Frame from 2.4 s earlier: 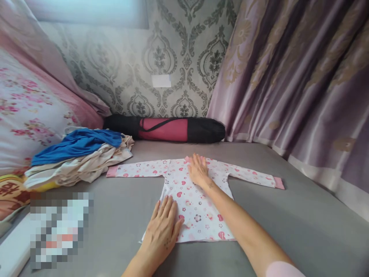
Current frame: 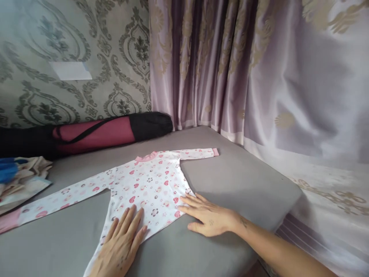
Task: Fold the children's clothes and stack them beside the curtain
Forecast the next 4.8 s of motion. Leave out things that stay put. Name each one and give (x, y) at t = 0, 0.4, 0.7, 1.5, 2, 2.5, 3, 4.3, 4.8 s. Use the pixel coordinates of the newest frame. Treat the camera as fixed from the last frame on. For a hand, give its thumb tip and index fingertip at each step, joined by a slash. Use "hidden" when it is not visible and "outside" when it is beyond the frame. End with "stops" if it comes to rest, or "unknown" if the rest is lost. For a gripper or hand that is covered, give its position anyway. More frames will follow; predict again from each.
white children's shirt with pink prints: (149, 191) (149, 191) (151, 189) (155, 189) (156, 186) (158, 187) (157, 188) (156, 196) (157, 198)
left hand: (141, 235)/(143, 212) (141, 235)/(144, 214) (143, 230)/(142, 211) (170, 155)/(174, 155) (178, 160)/(174, 151) (182, 161)/(175, 152) unknown
right hand: (190, 229)/(177, 208) (209, 156)/(207, 159) (212, 150)/(216, 148) (209, 142)/(213, 140) (203, 124)/(205, 123) (186, 126)/(189, 123) (166, 137)/(167, 126) (161, 159)/(162, 153) unknown

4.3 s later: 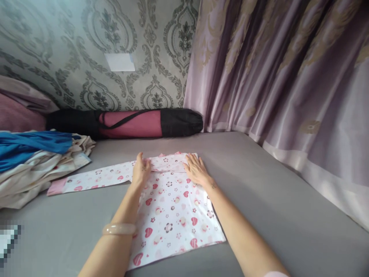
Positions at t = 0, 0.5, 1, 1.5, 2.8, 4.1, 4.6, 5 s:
white children's shirt with pink prints: (172, 200) (172, 201) (173, 199) (173, 201) (167, 202) (165, 201) (161, 203) (162, 205)
left hand: (149, 161)/(143, 153) (146, 165)/(151, 160) (149, 164)/(151, 159) (153, 166)/(154, 165) (110, 157)/(112, 155) (64, 171)/(62, 169) (86, 146)/(82, 141) (146, 138)/(153, 135)

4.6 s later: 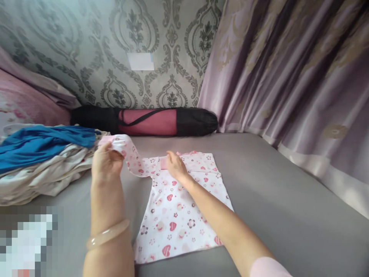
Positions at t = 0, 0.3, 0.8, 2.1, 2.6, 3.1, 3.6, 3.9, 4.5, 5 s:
left hand: (116, 142)/(114, 137) (173, 137)/(179, 134) (155, 150)/(156, 147) (183, 166)/(177, 157) (177, 164)/(168, 156) (172, 161)/(164, 154) (171, 162)/(162, 157) (173, 160)/(164, 155) (172, 161)/(168, 154) (143, 154)/(139, 147)
right hand: (169, 156)/(165, 152) (200, 155)/(190, 158) (201, 156)/(198, 152) (187, 167)/(183, 160) (192, 164)/(193, 156) (200, 160)/(203, 153) unknown

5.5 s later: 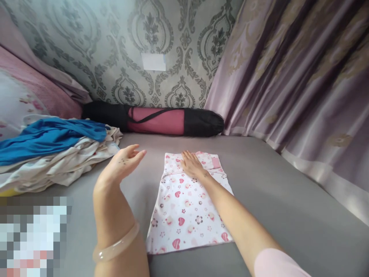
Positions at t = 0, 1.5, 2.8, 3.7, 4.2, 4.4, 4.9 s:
white children's shirt with pink prints: (191, 197) (191, 197) (198, 198) (192, 168) stops
left hand: (147, 151)/(140, 146) (179, 168)/(176, 162) (150, 245)/(160, 242) (167, 152)/(166, 151) (167, 167)/(162, 162) (162, 168)/(160, 164) (187, 165)/(187, 158)
right hand: (181, 161)/(182, 153) (217, 165)/(217, 156) (255, 229)/(248, 230) (218, 156)/(216, 156) (219, 162)/(217, 156) (219, 161)/(219, 161) (190, 167)/(188, 158)

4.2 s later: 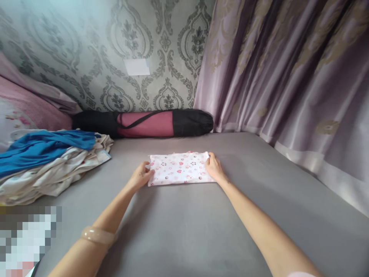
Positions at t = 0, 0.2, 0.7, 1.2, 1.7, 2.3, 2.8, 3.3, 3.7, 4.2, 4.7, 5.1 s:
left hand: (156, 170)/(151, 165) (151, 171)/(150, 167) (177, 166)/(177, 159) (171, 168)/(164, 158) (164, 166)/(158, 158) (163, 171)/(159, 163) (163, 173)/(161, 164) (159, 170)/(160, 163) (153, 167)/(155, 161) (146, 166)/(149, 159) (143, 164)/(146, 159) (154, 163)/(155, 157)
right hand: (209, 160)/(208, 155) (209, 159)/(209, 159) (179, 167)/(178, 159) (188, 165)/(189, 157) (200, 158)/(199, 153) (198, 164)/(199, 155) (184, 165)/(185, 157) (171, 166)/(172, 157) (161, 165)/(164, 156) (153, 164)/(155, 156) (147, 172)/(148, 160) (170, 162)/(169, 153)

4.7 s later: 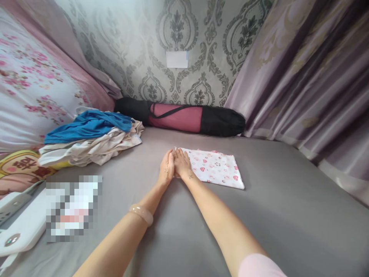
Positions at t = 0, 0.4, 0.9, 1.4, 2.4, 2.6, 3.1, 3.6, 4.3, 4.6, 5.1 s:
white children's shirt with pink prints: (208, 168) (208, 168) (208, 168) (208, 168) (207, 167) (206, 167) (210, 166) (211, 198) (205, 206) (203, 201) (203, 201)
left hand: (170, 154)/(173, 150) (180, 155)/(180, 150) (202, 162)/(201, 155) (195, 161)/(192, 153) (189, 153)/(190, 150) (190, 155)/(190, 151) (190, 153)/(191, 151) (174, 190)/(178, 190) (169, 205)/(182, 195) (202, 193)/(203, 181) (197, 191)/(195, 179)
right hand: (172, 162)/(173, 151) (195, 158)/(194, 149) (205, 164)/(204, 155) (214, 164)/(215, 156) (229, 158)/(228, 154) (227, 158)/(225, 156) (237, 158)/(235, 156) (261, 212)/(244, 204) (249, 218)/(230, 207) (207, 196)/(206, 180) (212, 194)/(211, 179)

